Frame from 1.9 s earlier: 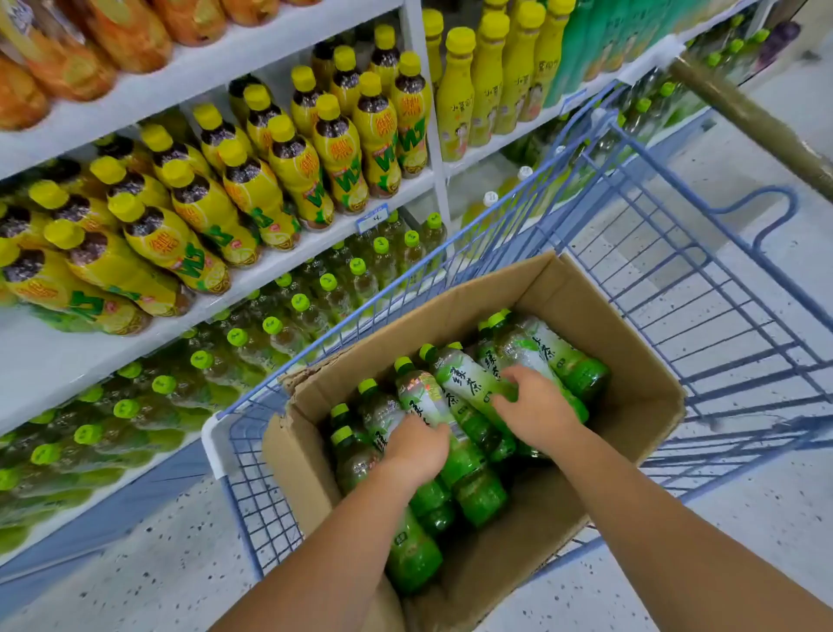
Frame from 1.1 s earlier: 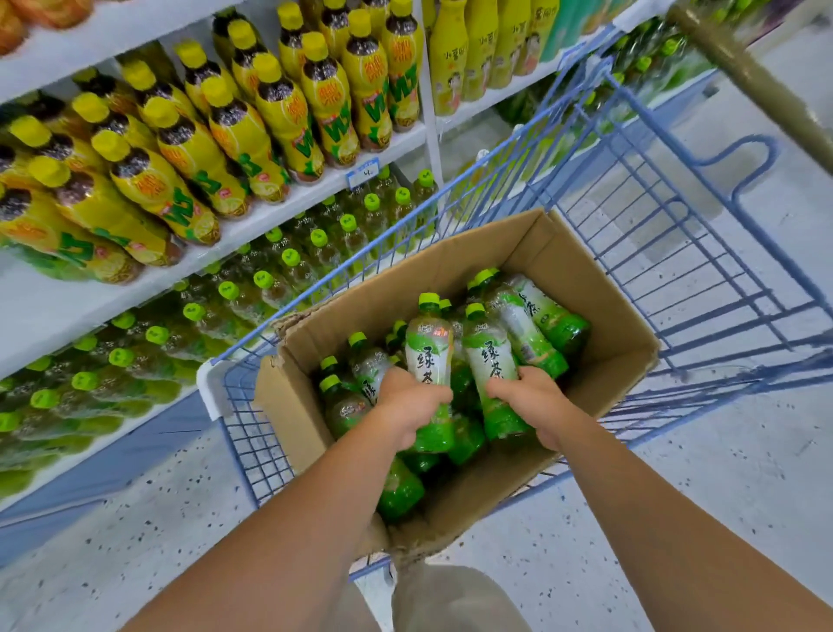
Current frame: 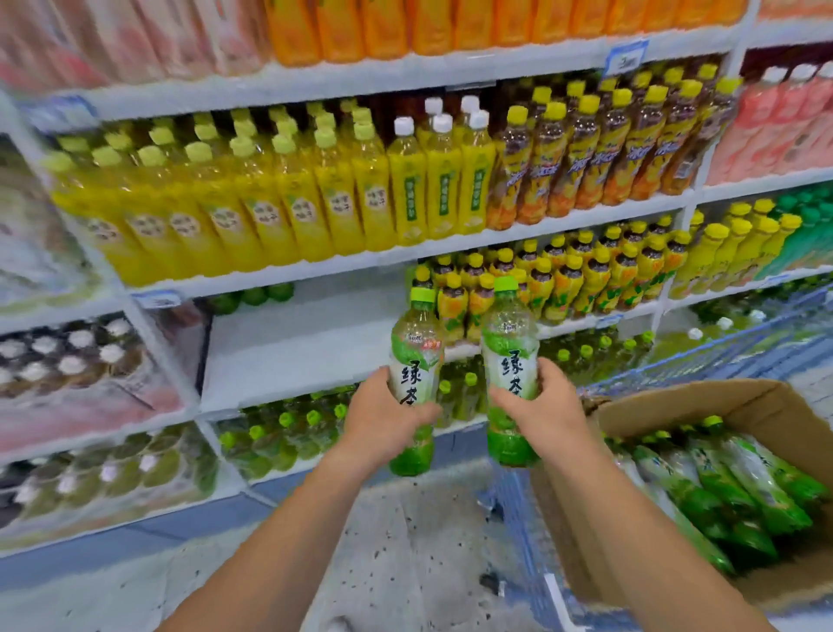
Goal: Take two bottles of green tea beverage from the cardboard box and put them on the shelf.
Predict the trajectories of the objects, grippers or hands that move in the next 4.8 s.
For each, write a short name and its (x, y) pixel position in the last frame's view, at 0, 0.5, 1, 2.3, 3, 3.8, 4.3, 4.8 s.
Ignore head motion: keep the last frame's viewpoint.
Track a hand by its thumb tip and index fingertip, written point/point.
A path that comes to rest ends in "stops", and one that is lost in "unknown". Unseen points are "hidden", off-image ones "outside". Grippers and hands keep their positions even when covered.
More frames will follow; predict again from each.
green tea bottle: (416, 381) (241, 324) (269, 341) (301, 283) (296, 271) (294, 272) (300, 283) (300, 283)
green tea bottle: (510, 371) (308, 312) (320, 330) (326, 281) (321, 267) (319, 269) (323, 278) (323, 278)
left hand: (432, 406)/(409, 384) (283, 350)/(267, 333) (298, 346)/(281, 336) (320, 298)/(307, 292) (312, 282)/(300, 283) (310, 283)/(295, 282) (303, 296)/(297, 294) (310, 332)/(301, 331)
right hand: (481, 388)/(500, 370) (325, 336)/(337, 316) (325, 336)/(334, 319) (329, 292)/(336, 278) (327, 278)/(331, 268) (325, 278)/(332, 274) (335, 283)/(338, 280) (352, 332)/(357, 328)

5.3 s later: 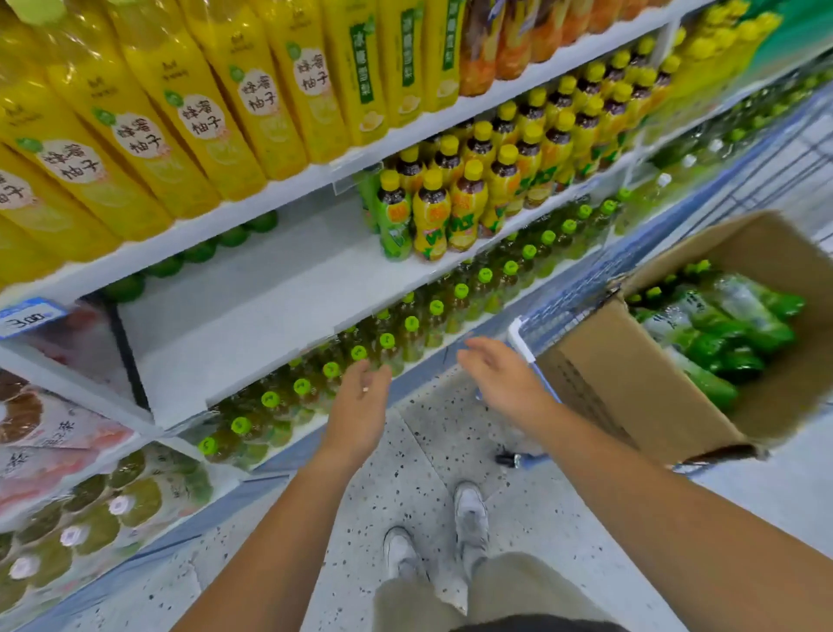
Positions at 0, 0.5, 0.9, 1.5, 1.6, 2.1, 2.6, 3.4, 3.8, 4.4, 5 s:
green tea bottle: hidden hidden (731, 333) (662, 355) (658, 357) (673, 339) (688, 338) (724, 282) (547, 306) (310, 358) (287, 279)
green tea bottle: (748, 308) (748, 308) (748, 308) (749, 298) (746, 302) (743, 307) (745, 317) (771, 276) (626, 293) (387, 338) (339, 260)
left hand: (385, 361)/(366, 352) (632, 351)/(590, 329) (756, 308)/(696, 309) (665, 331)/(612, 314) (661, 335)/(607, 311) (681, 344)/(643, 297) (706, 360)/(667, 313) (736, 298)/(706, 282) (563, 317)/(524, 303) (334, 361)/(296, 354) (309, 286)/(281, 268)
right hand: (459, 347)/(463, 335) (728, 361)/(711, 353) (810, 333)/(793, 328) (763, 315)/(767, 304) (755, 314)/(762, 306) (734, 315)/(751, 309) (726, 323)/(734, 318) (744, 284)/(740, 274) (600, 302)/(599, 287) (371, 350)/(378, 334) (326, 271)/(332, 250)

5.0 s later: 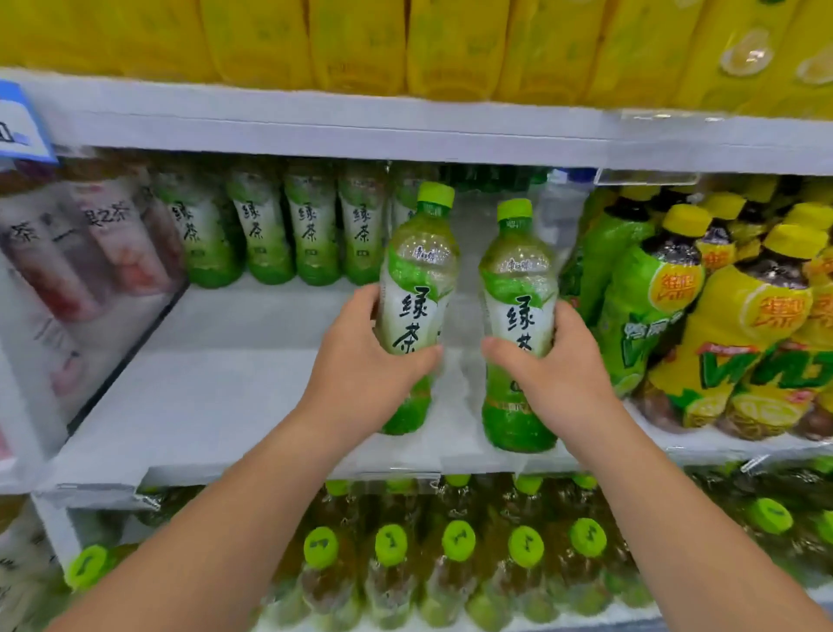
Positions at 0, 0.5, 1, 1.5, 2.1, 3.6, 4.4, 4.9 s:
green tea bottle: (415, 308) (430, 292) (443, 286) (460, 232) (460, 214) (477, 237) stops
green tea bottle: (519, 326) (524, 337) (515, 312) (514, 245) (507, 222) (512, 233) stops
left hand: (440, 349)/(412, 296) (462, 358)/(417, 274) (454, 354)/(420, 328) (470, 289)/(447, 287) (464, 269)/(441, 260) (455, 287)/(441, 281) (478, 412)/(462, 392) outside/(561, 608)
right hand: (482, 339)/(508, 311) (484, 340)/(524, 292) (482, 348)/(522, 324) (494, 280)/(521, 272) (496, 266)/(507, 263) (490, 285)/(495, 282) (529, 420)/(519, 406) outside

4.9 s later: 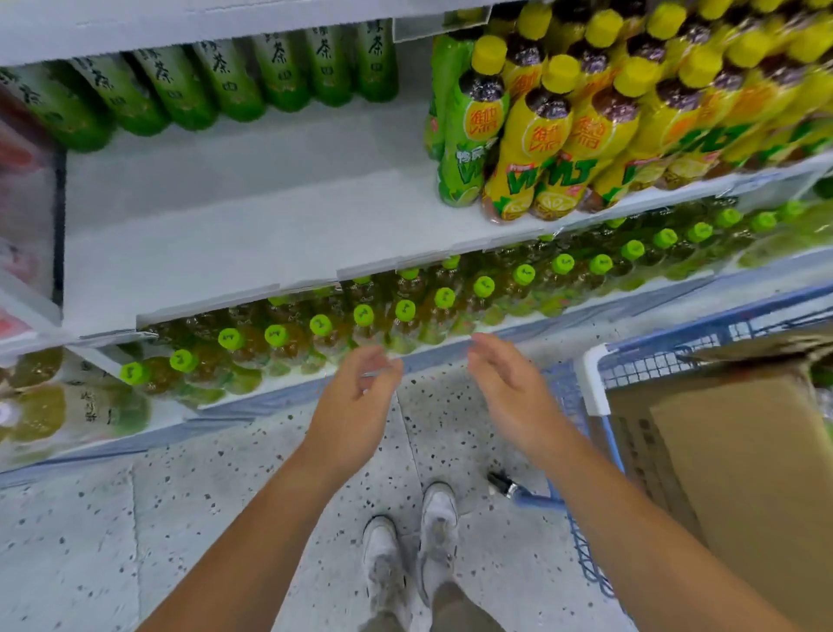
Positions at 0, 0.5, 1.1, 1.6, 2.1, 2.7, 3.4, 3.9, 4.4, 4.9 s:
green tea bottle: hidden outside outside (805, 491) outside outside outside (739, 461) (201, 452) (106, 306)
green tea bottle: hidden hidden outside (832, 432) (827, 437) outside outside outside (401, 401) (227, 257)
left hand: (400, 356)/(390, 337) (690, 455)/(650, 419) outside outside/(801, 507) outside/(826, 474) outside outside (789, 475)/(729, 447) (240, 475)/(189, 443) (151, 335)/(104, 312)
right hand: (475, 355)/(473, 331) (802, 467)/(775, 430) outside outside outside/(831, 433) outside outside outside (367, 461)/(361, 421) (214, 316)/(203, 280)

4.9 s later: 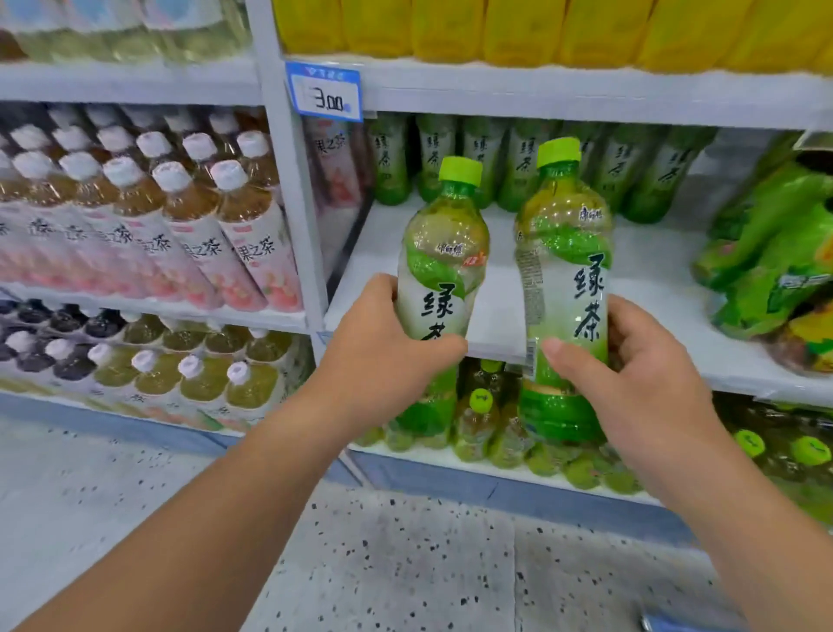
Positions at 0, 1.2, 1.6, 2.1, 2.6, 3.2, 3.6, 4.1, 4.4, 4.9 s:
green tea bottle: (437, 300) (382, 240) (386, 198) (381, 169) (381, 162) (380, 161) (380, 161) (384, 173) stops
green tea bottle: (565, 292) (465, 257) (438, 202) (429, 172) (427, 162) (424, 166) (424, 168) stops
left hand: (460, 340)/(427, 306) (409, 288)/(388, 256) (407, 247)/(383, 222) (398, 216)/(380, 200) (395, 210)/(385, 203) (391, 215)/(378, 205) (397, 211)/(384, 210) (401, 230)/(393, 224) (411, 258)/(391, 238) (457, 364)/(452, 353)
right hand: (541, 341)/(546, 303) (443, 307)/(455, 278) (423, 252)/(440, 232) (419, 214)/(438, 208) (416, 204)/(436, 200) (418, 209)/(430, 206) (418, 211)/(432, 202) (434, 236)/(441, 232) (446, 265)/(451, 253) (523, 383)/(517, 367)

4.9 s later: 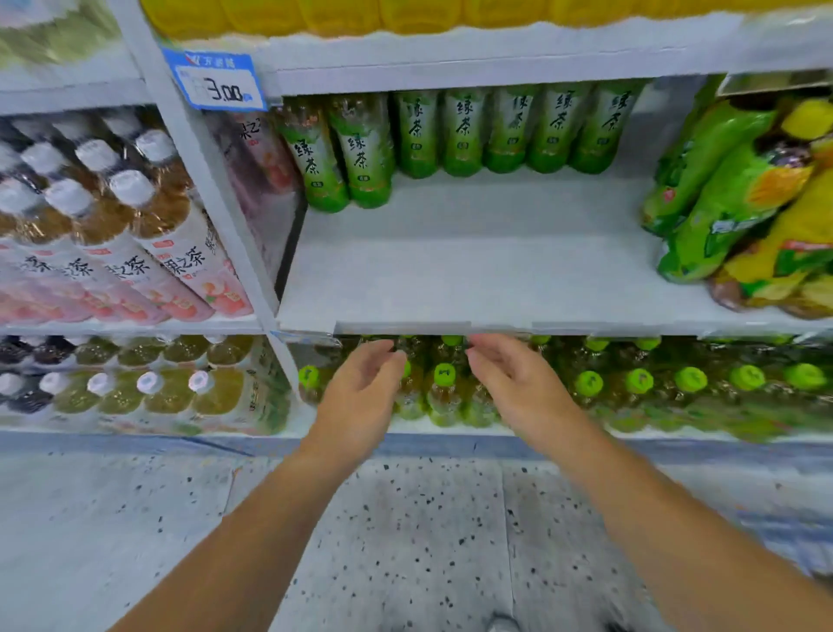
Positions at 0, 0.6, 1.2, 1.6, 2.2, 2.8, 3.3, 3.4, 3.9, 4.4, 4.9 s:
green tea bottle: hidden hidden outside outside outside outside hidden hidden outside (518, 502) (420, 244)
green tea bottle: hidden outside outside outside outside outside hidden hidden hidden (749, 533) (544, 240)
left hand: (407, 353)/(405, 340) outside unknown
right hand: (476, 361)/(471, 343) outside outside outside outside outside unknown

